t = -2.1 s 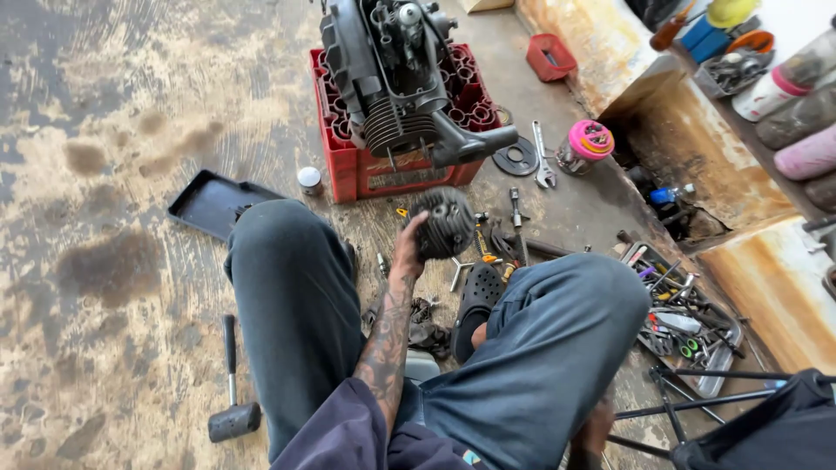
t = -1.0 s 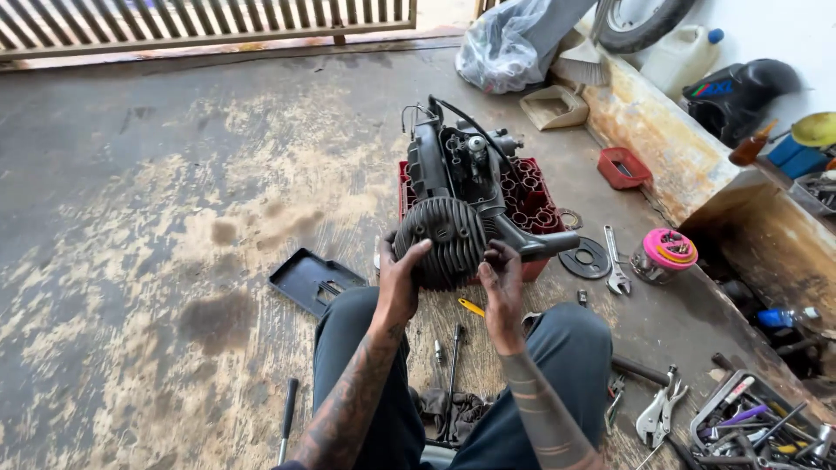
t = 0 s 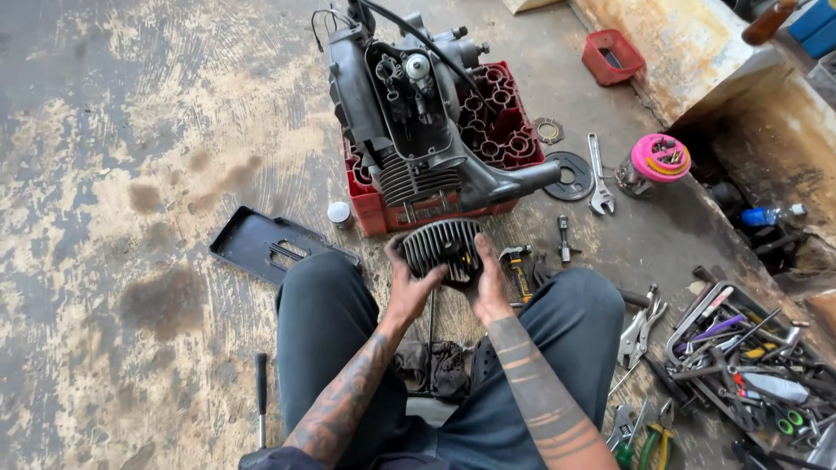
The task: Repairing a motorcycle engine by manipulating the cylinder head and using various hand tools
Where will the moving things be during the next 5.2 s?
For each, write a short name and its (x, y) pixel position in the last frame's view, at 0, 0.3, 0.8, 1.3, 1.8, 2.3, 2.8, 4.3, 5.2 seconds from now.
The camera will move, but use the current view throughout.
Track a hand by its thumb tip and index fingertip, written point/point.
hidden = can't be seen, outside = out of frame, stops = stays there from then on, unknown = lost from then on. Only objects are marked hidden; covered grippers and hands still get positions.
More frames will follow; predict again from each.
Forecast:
finned metal cylinder head: (444, 252) (441, 242) (438, 238) (438, 232) (440, 230) (440, 229) (440, 227) (432, 226) (432, 211)
left hand: (451, 271)/(409, 239) (406, 242)/(388, 228) (398, 235)/(392, 225) (402, 233)/(398, 228) (412, 237)/(405, 237) (397, 229)/(401, 224) (395, 223)/(405, 215) (408, 225)/(397, 215) (405, 210)/(397, 207)
right hand: (480, 234)/(469, 236) (483, 224)/(481, 222) (465, 218)/(476, 211) (467, 213)/(475, 203) (475, 211)/(475, 207) (456, 213)/(469, 203) (458, 218)/(471, 202) (452, 220)/(481, 200) (447, 208)/(467, 187)

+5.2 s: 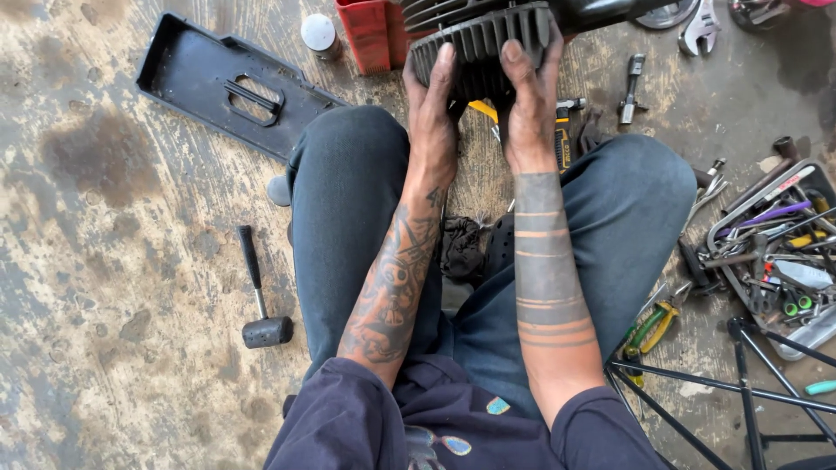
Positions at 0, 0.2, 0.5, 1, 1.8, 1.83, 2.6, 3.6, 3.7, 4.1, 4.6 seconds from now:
finned metal cylinder head: (479, 55) (478, 55) (477, 52) (477, 51) (475, 60) (476, 60) (475, 63) (481, 74) (482, 79) (485, 90) (489, 102)
left hand: (441, 57)/(417, 41) (441, 52)/(415, 39) (441, 58)/(410, 44) (436, 47)/(413, 32) (412, 72)/(398, 46) (412, 70)/(400, 45) (360, 43)/outside (382, 38)/outside (385, 36)/outside (411, 31)/outside outside
right hand: (509, 52)/(540, 8) (513, 53)/(546, 13) (516, 50)/(547, 8) (512, 52)/(550, 9) (510, 60)/(546, 19) (516, 62)/(548, 21) (595, 62)/(582, 35) (553, 77)/(586, 37) (552, 74)/(580, 60) (548, 88)/(580, 69) (586, 137)/(615, 121)

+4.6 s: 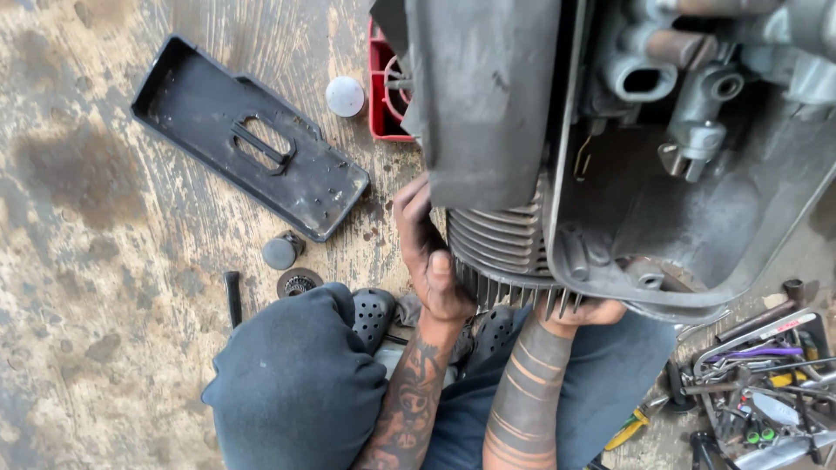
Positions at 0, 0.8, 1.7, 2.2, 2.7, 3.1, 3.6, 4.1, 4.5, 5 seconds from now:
finned metal cylinder head: (512, 290) (507, 282) (504, 282) (519, 243) (509, 302) stops
left hand: (439, 265)/(438, 181) (447, 295)/(429, 184) (375, 260)/(416, 194) (421, 236)/(437, 197) (240, 467)/(254, 391) unknown
right hand: (604, 309)/(638, 303) (615, 258)/(634, 235) (658, 274)/(658, 238) (621, 241)/(649, 207) (590, 277)/(588, 261) (481, 282)/(485, 277) (404, 239)/(397, 221) (414, 258)/(403, 241) (469, 284)/(480, 269) (481, 345)/(488, 346)

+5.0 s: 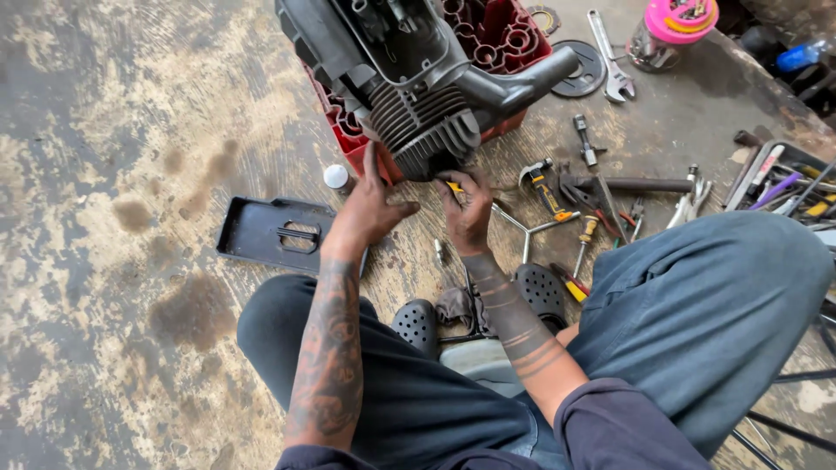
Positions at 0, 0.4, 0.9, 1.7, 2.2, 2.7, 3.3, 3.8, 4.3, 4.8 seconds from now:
left hand: (419, 215)/(370, 146) (402, 208)/(370, 170) (412, 197)/(388, 174) (396, 172)/(366, 152) (391, 175)/(357, 158) (404, 175)/(370, 146) (388, 174)/(362, 145) (383, 174)/(358, 148) (368, 173)/(346, 151) (364, 171)/(344, 151)
right hand: (435, 176)/(439, 174) (422, 175)/(431, 176) (423, 167)/(433, 173) (423, 165)/(429, 173) (430, 171)/(440, 171) (469, 225)/(471, 218) (475, 238)/(483, 228) (477, 191)/(482, 188) (428, 175)/(437, 171) (425, 167)/(434, 175)

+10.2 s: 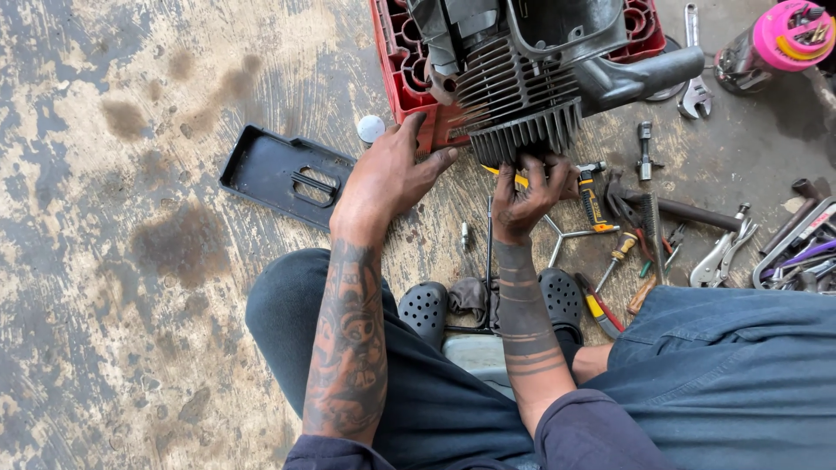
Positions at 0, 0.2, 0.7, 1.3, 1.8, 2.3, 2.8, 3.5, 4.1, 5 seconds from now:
left hand: (459, 149)/(422, 116) (460, 149)/(422, 114) (455, 150)/(421, 114) (463, 145)/(424, 113) (462, 150)/(422, 112) (458, 145)/(420, 112) (454, 145)/(416, 112) (451, 137)/(415, 116) (446, 141)/(424, 117) (442, 139)/(422, 117)

